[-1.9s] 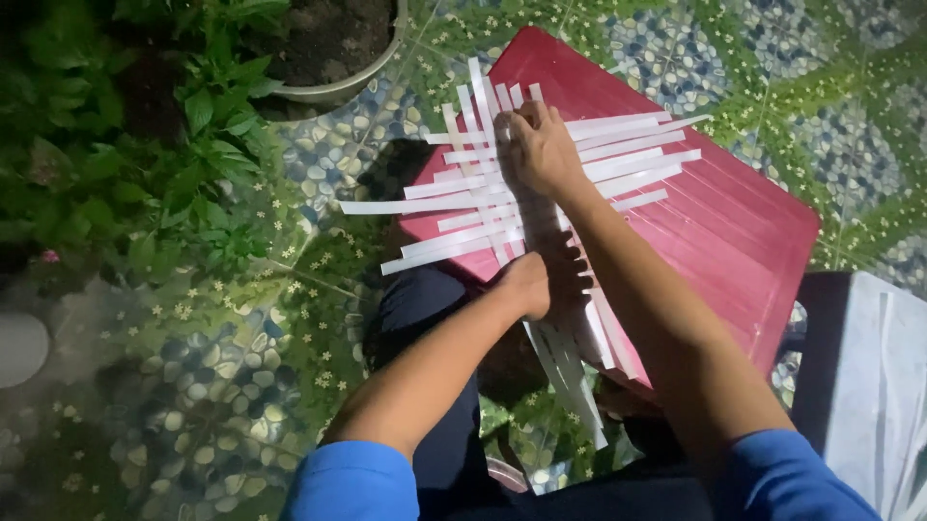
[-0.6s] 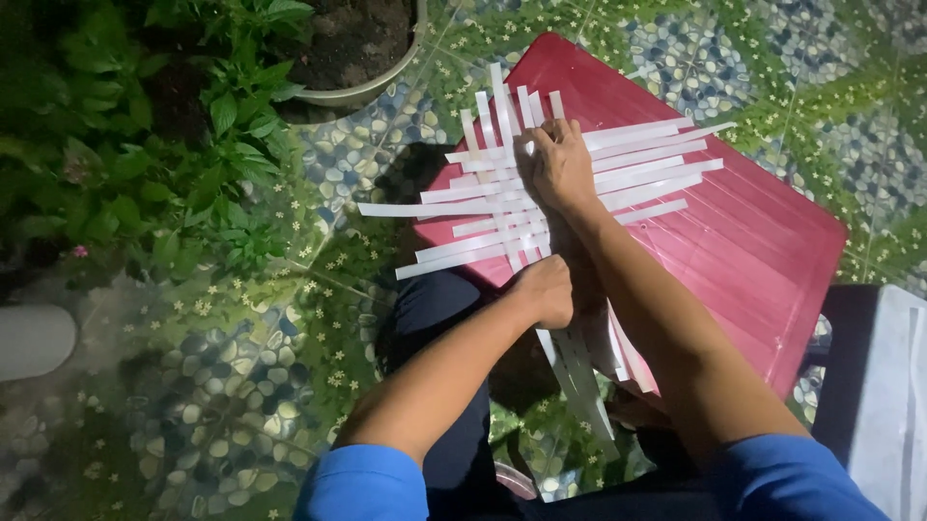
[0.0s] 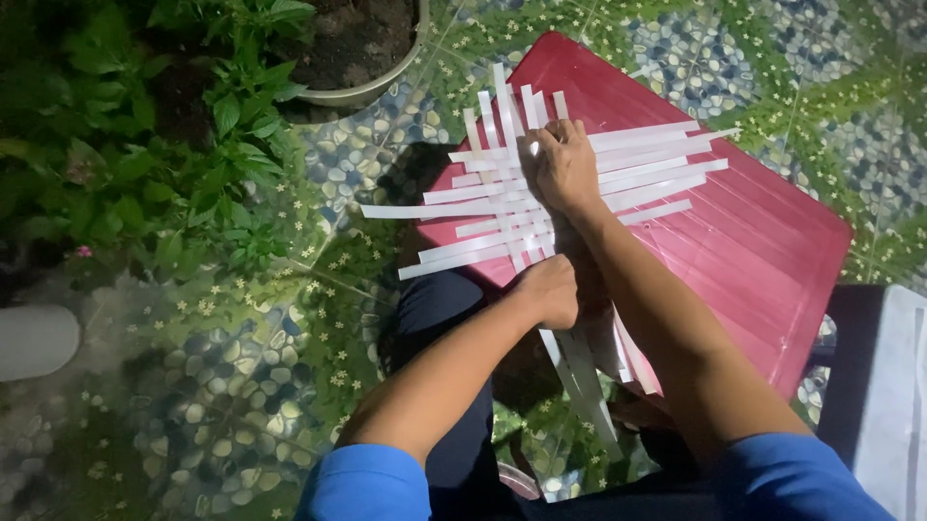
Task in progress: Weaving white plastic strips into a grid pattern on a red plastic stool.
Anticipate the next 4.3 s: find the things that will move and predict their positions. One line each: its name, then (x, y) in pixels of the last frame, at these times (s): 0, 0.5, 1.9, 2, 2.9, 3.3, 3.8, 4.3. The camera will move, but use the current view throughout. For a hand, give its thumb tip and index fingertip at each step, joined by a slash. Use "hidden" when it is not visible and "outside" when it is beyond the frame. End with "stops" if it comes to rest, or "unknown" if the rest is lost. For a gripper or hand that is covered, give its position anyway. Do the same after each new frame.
right hand: (542, 141)/(525, 146) (540, 141)/(526, 145) (488, 155)/(484, 144) (488, 157)/(481, 146) (505, 160)/(500, 149) (475, 185)/(498, 148) (482, 181)/(499, 146) (491, 195)/(501, 149)

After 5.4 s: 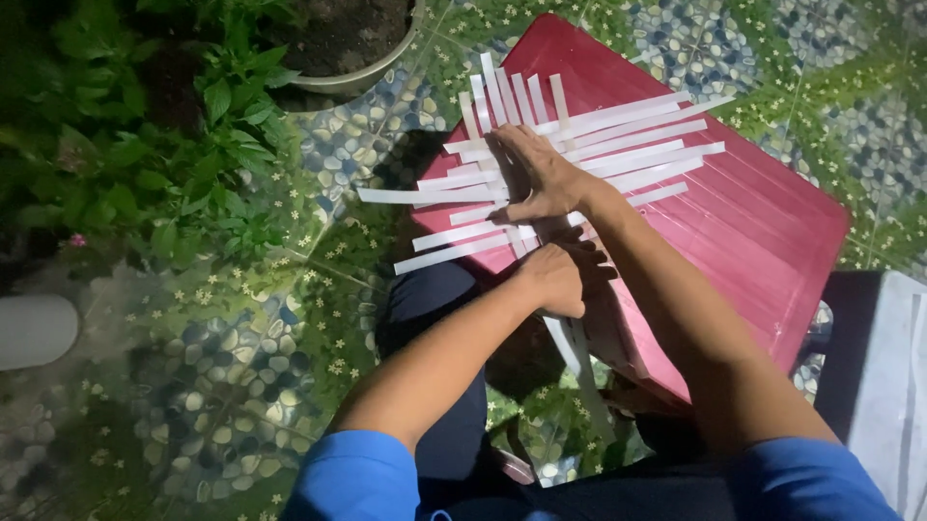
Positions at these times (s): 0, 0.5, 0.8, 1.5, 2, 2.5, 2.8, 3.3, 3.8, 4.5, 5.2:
left hand: (576, 308)/(567, 296) (560, 300)/(552, 294) (561, 303)/(553, 295) (563, 291)/(558, 289) (582, 295)/(602, 281) (580, 296)/(576, 288) (575, 292)/(567, 287) (574, 306)/(556, 298) (575, 306)/(556, 290) (574, 295)/(562, 289) (612, 314)/(575, 282)
right hand: (506, 223)/(495, 138) (505, 246)/(502, 133) (509, 239)/(494, 136) (505, 217)/(490, 137) (500, 174)/(502, 138) (507, 148)/(493, 109) (499, 142)/(490, 111) (526, 162)/(533, 131) (551, 172)/(581, 129) (518, 169)/(577, 133) (527, 161)/(571, 132)

